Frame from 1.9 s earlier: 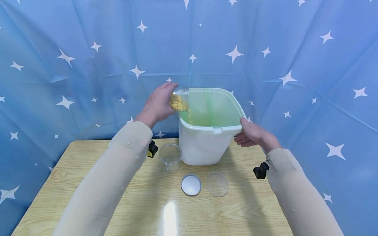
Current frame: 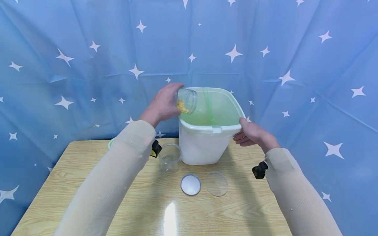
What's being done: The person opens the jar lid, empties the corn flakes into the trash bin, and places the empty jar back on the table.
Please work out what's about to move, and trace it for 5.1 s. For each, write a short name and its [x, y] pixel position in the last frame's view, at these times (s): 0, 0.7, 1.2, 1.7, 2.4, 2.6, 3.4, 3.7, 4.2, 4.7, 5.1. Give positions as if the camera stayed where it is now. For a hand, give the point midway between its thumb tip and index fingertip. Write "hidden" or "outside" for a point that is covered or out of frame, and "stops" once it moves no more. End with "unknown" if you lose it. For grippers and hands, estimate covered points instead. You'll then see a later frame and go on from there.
short clear plastic jar: [185, 101] [186, 101] [187, 102] [191, 103] [189, 103] [188, 103] [187, 103] [184, 103] [172, 104] [163, 112] [156, 119]
left hand: [186, 99] [186, 98] [187, 97] [190, 99] [188, 100] [187, 100] [188, 100] [186, 101] [178, 104] [168, 113] [160, 119]

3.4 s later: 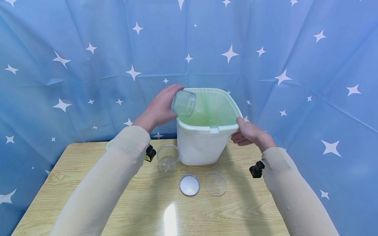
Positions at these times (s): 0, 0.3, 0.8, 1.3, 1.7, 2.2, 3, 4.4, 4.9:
short clear plastic jar: [183, 103] [180, 103] [169, 104] [159, 112] [152, 120] [147, 131] [142, 155] [146, 164] [146, 164]
left hand: [184, 101] [182, 101] [174, 104] [165, 113] [157, 119] [151, 132] [146, 153] [148, 166] [146, 167]

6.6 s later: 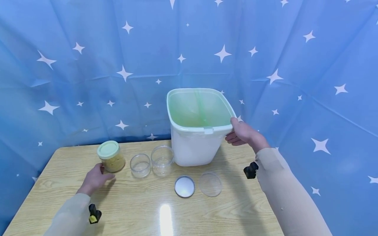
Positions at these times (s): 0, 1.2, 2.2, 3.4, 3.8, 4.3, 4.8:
tall clear plastic jar: [113, 161] [113, 160] [110, 164] [112, 176] [117, 181] [128, 185] [139, 186]
light green jar lid: [108, 149] [108, 150] [105, 154] [112, 164] [120, 169] [132, 173] [145, 175]
left hand: [112, 169] [117, 163] [115, 166] [117, 176] [125, 180] [135, 185] [145, 188]
right hand: [233, 126] [234, 127] [233, 127] [233, 126] [241, 124] [232, 159] [200, 178]

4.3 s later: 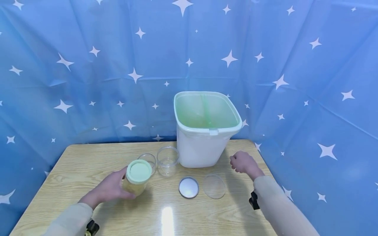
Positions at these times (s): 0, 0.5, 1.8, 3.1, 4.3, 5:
tall clear plastic jar: [135, 182] [146, 184] [163, 183] stops
light green jar lid: [139, 171] [151, 173] [175, 177] stops
left hand: [142, 183] [151, 186] [167, 188] stops
right hand: [237, 162] [204, 179] [175, 179] [176, 177] [175, 181] [175, 176]

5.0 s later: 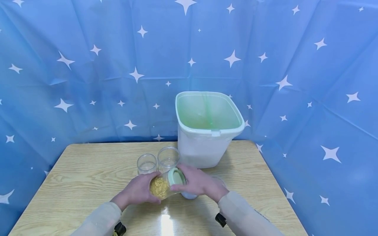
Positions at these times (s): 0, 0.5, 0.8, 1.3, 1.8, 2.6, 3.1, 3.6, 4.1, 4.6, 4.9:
tall clear plastic jar: [162, 186] [162, 185] [162, 185] [162, 186] [161, 186] [160, 186] [156, 186] [150, 185] [144, 184] stops
light green jar lid: [177, 178] [177, 179] [177, 179] [177, 181] [177, 179] [185, 175] [190, 177] [185, 184] [175, 188] [169, 190] [167, 191]
left hand: [165, 188] [165, 188] [165, 188] [165, 189] [164, 188] [161, 188] [157, 188] [152, 188] [146, 187] stops
right hand: [177, 177] [176, 177] [178, 173] [178, 182] [180, 180] [186, 176] [193, 177] [188, 183] [178, 188] [174, 190] [174, 192]

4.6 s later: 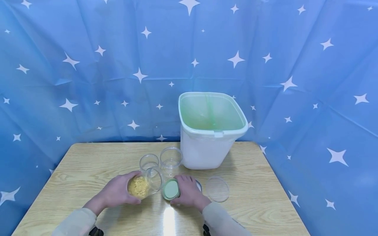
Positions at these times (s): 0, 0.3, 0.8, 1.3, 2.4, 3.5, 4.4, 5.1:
tall clear plastic jar: [145, 184] [145, 184] [145, 183] [144, 179] [147, 161] [152, 126] [165, 107] [174, 105]
left hand: [145, 186] [145, 187] [145, 186] [145, 181] [148, 164] [151, 132] [162, 114] [169, 108]
right hand: [177, 190] [176, 193] [179, 189] [202, 180] [241, 160] [251, 128] [245, 130] [246, 131]

